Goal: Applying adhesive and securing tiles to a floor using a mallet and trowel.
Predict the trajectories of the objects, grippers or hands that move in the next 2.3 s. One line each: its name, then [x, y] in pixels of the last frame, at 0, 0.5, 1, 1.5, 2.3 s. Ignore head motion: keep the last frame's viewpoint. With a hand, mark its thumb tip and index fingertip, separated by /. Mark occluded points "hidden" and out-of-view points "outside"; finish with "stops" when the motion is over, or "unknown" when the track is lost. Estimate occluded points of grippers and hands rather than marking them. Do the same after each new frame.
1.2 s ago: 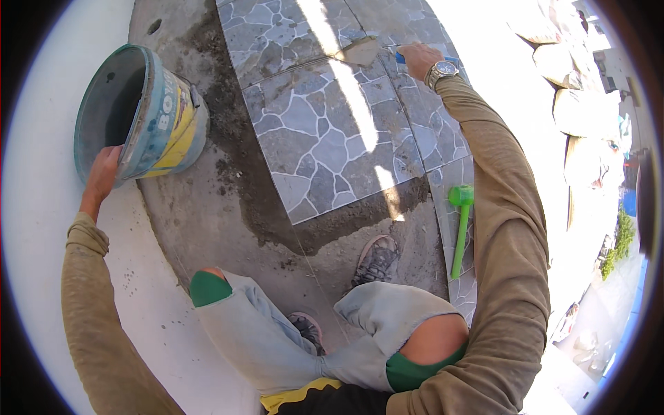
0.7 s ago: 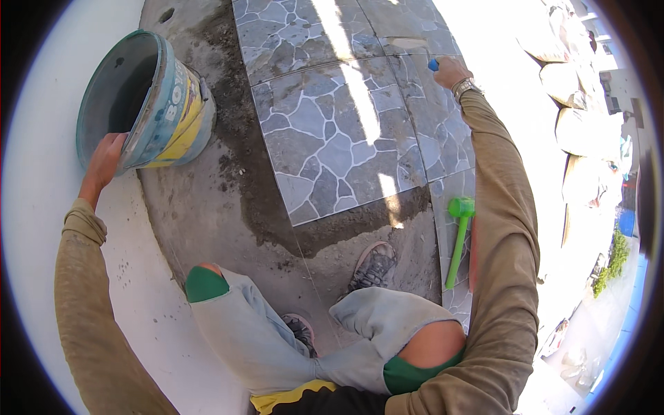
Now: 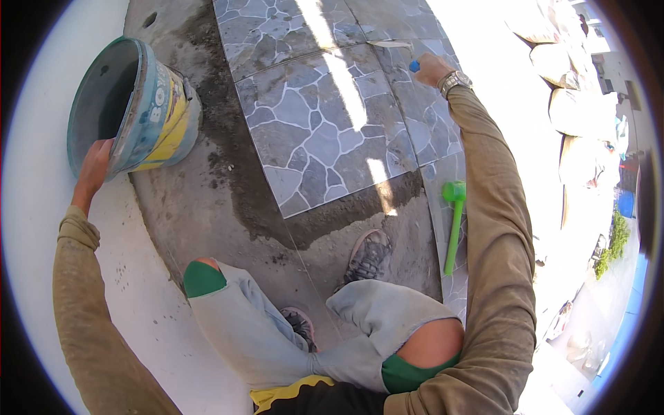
blue-handled metal trowel: [400, 49] [421, 88] [455, 189] [420, 222] [399, 162]
left hand: [109, 145]/[113, 142] [105, 139]/[112, 136] [101, 129]/[106, 128] [93, 133]/[99, 131] [99, 143]/[105, 137]
right hand: [422, 72]/[423, 68] [438, 117]/[443, 118] [467, 224]/[468, 216] [419, 254]/[425, 251] [424, 185]/[427, 176]

